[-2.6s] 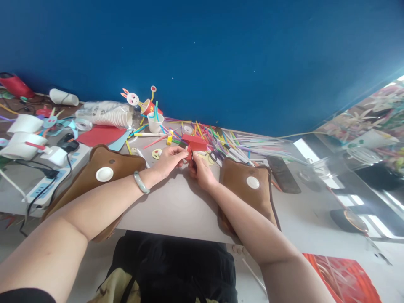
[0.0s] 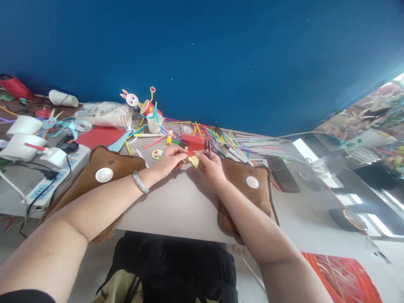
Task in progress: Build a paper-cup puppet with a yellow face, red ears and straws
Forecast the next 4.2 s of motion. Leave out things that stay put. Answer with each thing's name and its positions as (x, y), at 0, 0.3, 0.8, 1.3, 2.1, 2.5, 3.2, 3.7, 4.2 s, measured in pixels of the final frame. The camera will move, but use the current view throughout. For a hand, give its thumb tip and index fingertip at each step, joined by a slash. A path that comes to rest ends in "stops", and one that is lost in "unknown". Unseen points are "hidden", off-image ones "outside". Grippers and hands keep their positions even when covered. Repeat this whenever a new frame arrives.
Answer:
small dark thread snips: (208, 151) (203, 153) (197, 157) (201, 155) (201, 155) (201, 155) (193, 160) stops
red paper scrap: (187, 156) (186, 152) (183, 149) (186, 151) (185, 152) (185, 151) stops
yellow paper ear cutout: (194, 161) (191, 160) (190, 154) (191, 150) (191, 160) (190, 160) (188, 152) stops
right hand: (196, 152)/(199, 157) (192, 154)/(195, 160) (199, 148)/(191, 162) (192, 155)/(192, 159) (192, 154)/(192, 160) (192, 154)/(193, 160) (195, 150)/(188, 163) stops

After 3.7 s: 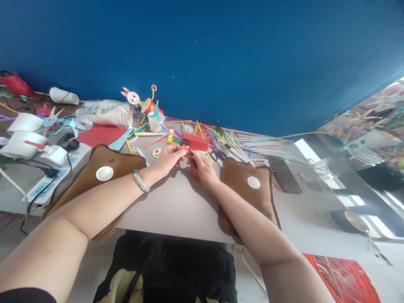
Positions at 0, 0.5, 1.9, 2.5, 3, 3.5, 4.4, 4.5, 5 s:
small dark thread snips: (194, 160) (193, 160) (193, 160) (193, 160) (198, 156) (204, 152) (201, 154) (202, 154) (205, 152)
red paper scrap: (184, 150) (183, 149) (184, 149) (184, 149) (184, 150) (188, 155) (184, 159) stops
yellow paper ear cutout: (190, 152) (190, 153) hidden hidden (192, 154) (195, 159) (190, 151) (190, 153) (194, 159)
left hand: (187, 151)/(184, 155) (186, 149)/(183, 153) (187, 149)/(184, 154) (187, 150)/(182, 154) (188, 149)/(185, 154) (193, 159)/(192, 159) (193, 158)/(189, 164) (193, 158)/(190, 163) (190, 153)/(189, 157)
right hand: (195, 150)/(189, 163) (195, 150)/(190, 163) (195, 149)/(189, 164) (194, 150)/(190, 164) (200, 147)/(195, 160) (198, 152)/(198, 156) (194, 155)/(194, 158) (194, 155)/(195, 158) (196, 152)/(200, 158)

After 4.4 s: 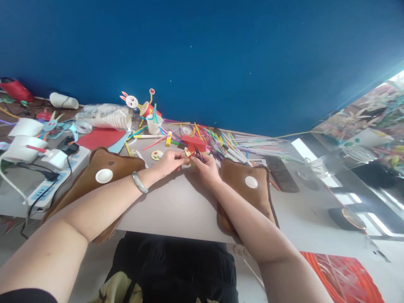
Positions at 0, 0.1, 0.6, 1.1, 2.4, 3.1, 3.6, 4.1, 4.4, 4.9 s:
small dark thread snips: (199, 155) (199, 155) (202, 154) (202, 154) (200, 155) (193, 166) stops
red paper scrap: (182, 161) (182, 161) (181, 160) (181, 163) (181, 163) (160, 109) hidden hidden hidden hidden
yellow paper ear cutout: (187, 152) (188, 154) (192, 160) (193, 162) (189, 158) (188, 157) stops
left hand: (191, 159)/(187, 165) (191, 159)/(188, 164) (188, 154)/(187, 159) (189, 155)/(187, 159) (190, 159)/(187, 162) (164, 117)/(162, 122) (156, 153)/(156, 152) unknown
right hand: (192, 156)/(192, 160) (192, 156)/(193, 159) (193, 153)/(197, 159) (193, 153)/(196, 159) (191, 156)/(194, 158) (185, 166)/(186, 168) (185, 168)/(187, 168) stops

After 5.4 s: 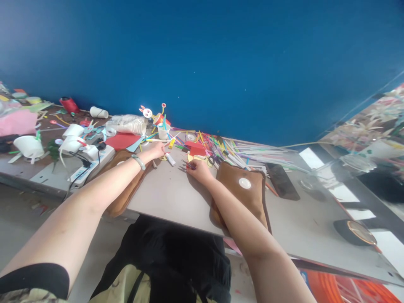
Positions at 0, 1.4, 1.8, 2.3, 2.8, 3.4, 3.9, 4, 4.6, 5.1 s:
round yellow paper face: (163, 157) (190, 161) (191, 165) stops
left hand: (163, 156)/(163, 157) (189, 157)/(186, 156) (194, 162)/(190, 159) (193, 160)/(189, 160) (192, 163)/(193, 156) (193, 162)/(190, 164) (193, 159)/(188, 161) stops
right hand: (189, 170)/(187, 167) (187, 164)/(196, 160) (191, 156)/(194, 159) (197, 153)/(199, 155) (193, 155)/(196, 159) (192, 158)/(195, 159) (193, 158)/(194, 158) (193, 157)/(193, 157) (196, 153)/(194, 155) (192, 157)/(194, 160)

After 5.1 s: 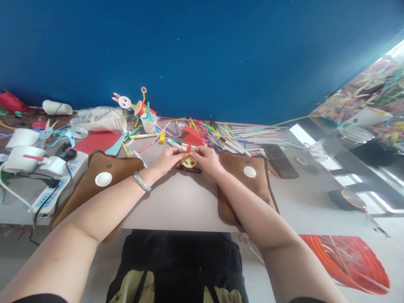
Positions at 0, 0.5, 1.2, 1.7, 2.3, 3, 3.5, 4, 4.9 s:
round yellow paper face: (189, 162) (188, 162) (189, 161) (189, 161) (189, 161) (181, 176) stops
left hand: (191, 154)/(186, 156) (191, 155)/(187, 156) (191, 155)/(186, 156) (192, 155)/(187, 156) (191, 159)/(187, 159) (182, 171)/(181, 170) (181, 172)/(179, 167) (179, 170)/(179, 166) (186, 154)/(182, 156)

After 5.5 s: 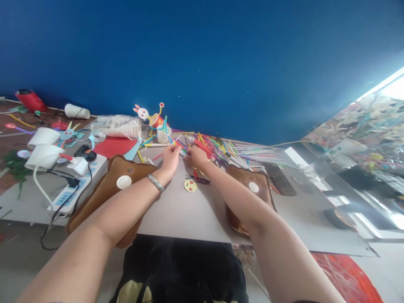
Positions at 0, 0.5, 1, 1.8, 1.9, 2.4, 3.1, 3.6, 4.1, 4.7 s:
white glue stick: (184, 152) (200, 152) (198, 165) stops
small red paper ear piece: (175, 147) (192, 150) (192, 155) (194, 153) (193, 153) (195, 156) stops
left hand: (181, 146)/(180, 150) (196, 154)/(191, 158) (198, 156)/(194, 159) (198, 155)/(194, 159) (198, 155)/(195, 159) (198, 157)/(193, 160) (194, 158)/(192, 160) stops
right hand: (185, 156)/(187, 156) (200, 156)/(201, 156) (196, 169)/(194, 157) (199, 166)/(193, 159) (198, 166)/(193, 159) (197, 165)/(196, 159) (200, 165)/(201, 161) (198, 166)/(199, 162) stops

